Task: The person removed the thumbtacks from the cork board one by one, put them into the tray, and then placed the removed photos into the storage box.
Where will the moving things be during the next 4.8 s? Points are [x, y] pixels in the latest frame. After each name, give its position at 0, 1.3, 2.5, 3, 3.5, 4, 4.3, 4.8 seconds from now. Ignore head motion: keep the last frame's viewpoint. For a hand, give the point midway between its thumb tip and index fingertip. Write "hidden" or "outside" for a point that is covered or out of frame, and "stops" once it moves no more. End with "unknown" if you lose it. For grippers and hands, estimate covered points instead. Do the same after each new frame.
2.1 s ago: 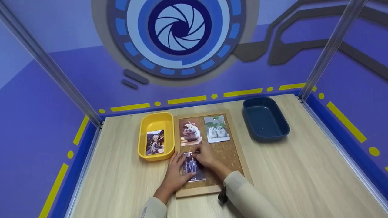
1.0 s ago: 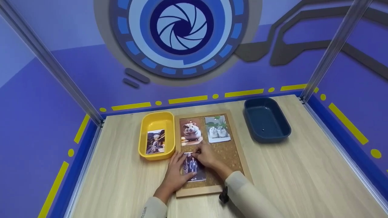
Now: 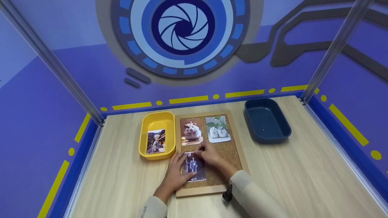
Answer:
small metal thumbtack: [195, 152] [236, 128] hidden hidden [263, 133] stops
right hand: [198, 154] [237, 130] [268, 130] [270, 130] [265, 126] [251, 127] [239, 136] [222, 149]

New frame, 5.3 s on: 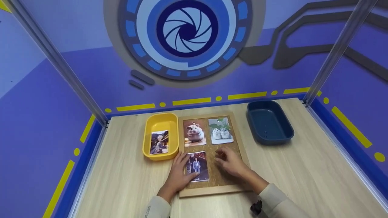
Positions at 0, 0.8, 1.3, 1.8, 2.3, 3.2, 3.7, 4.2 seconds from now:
left hand: [197, 165] [197, 164] [189, 162] [163, 161] [151, 151] [151, 154] stops
right hand: [218, 158] [208, 161] [205, 161] [205, 162] [205, 161] [206, 163] [207, 161] [209, 159]

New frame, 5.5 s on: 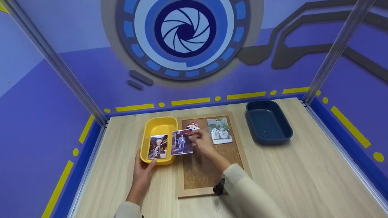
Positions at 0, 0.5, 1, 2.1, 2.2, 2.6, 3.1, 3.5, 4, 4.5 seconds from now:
photo of a person in blue clothes: [182, 142] [169, 145] [160, 148] stops
left hand: [149, 156] [149, 155] [149, 155] [148, 155] [149, 155] [149, 155] [148, 156] [156, 153] [199, 155] [210, 145]
right hand: [192, 138] [179, 142] [169, 144] [177, 139] [183, 137] [207, 133] [227, 135] [230, 136] stops

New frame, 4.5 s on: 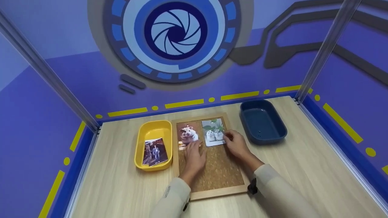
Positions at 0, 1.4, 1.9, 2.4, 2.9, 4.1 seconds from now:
right hand: [225, 137] [219, 133] [215, 128] stops

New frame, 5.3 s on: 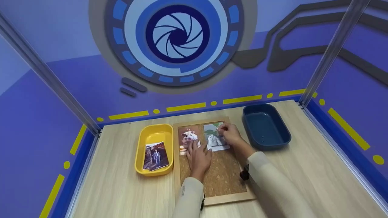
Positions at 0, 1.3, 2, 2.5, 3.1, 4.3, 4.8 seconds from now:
small metal thumbtack: [218, 129] [263, 134] [264, 138] stops
right hand: [221, 132] [267, 136] [271, 139] [269, 134] [253, 124] [226, 136] [226, 135]

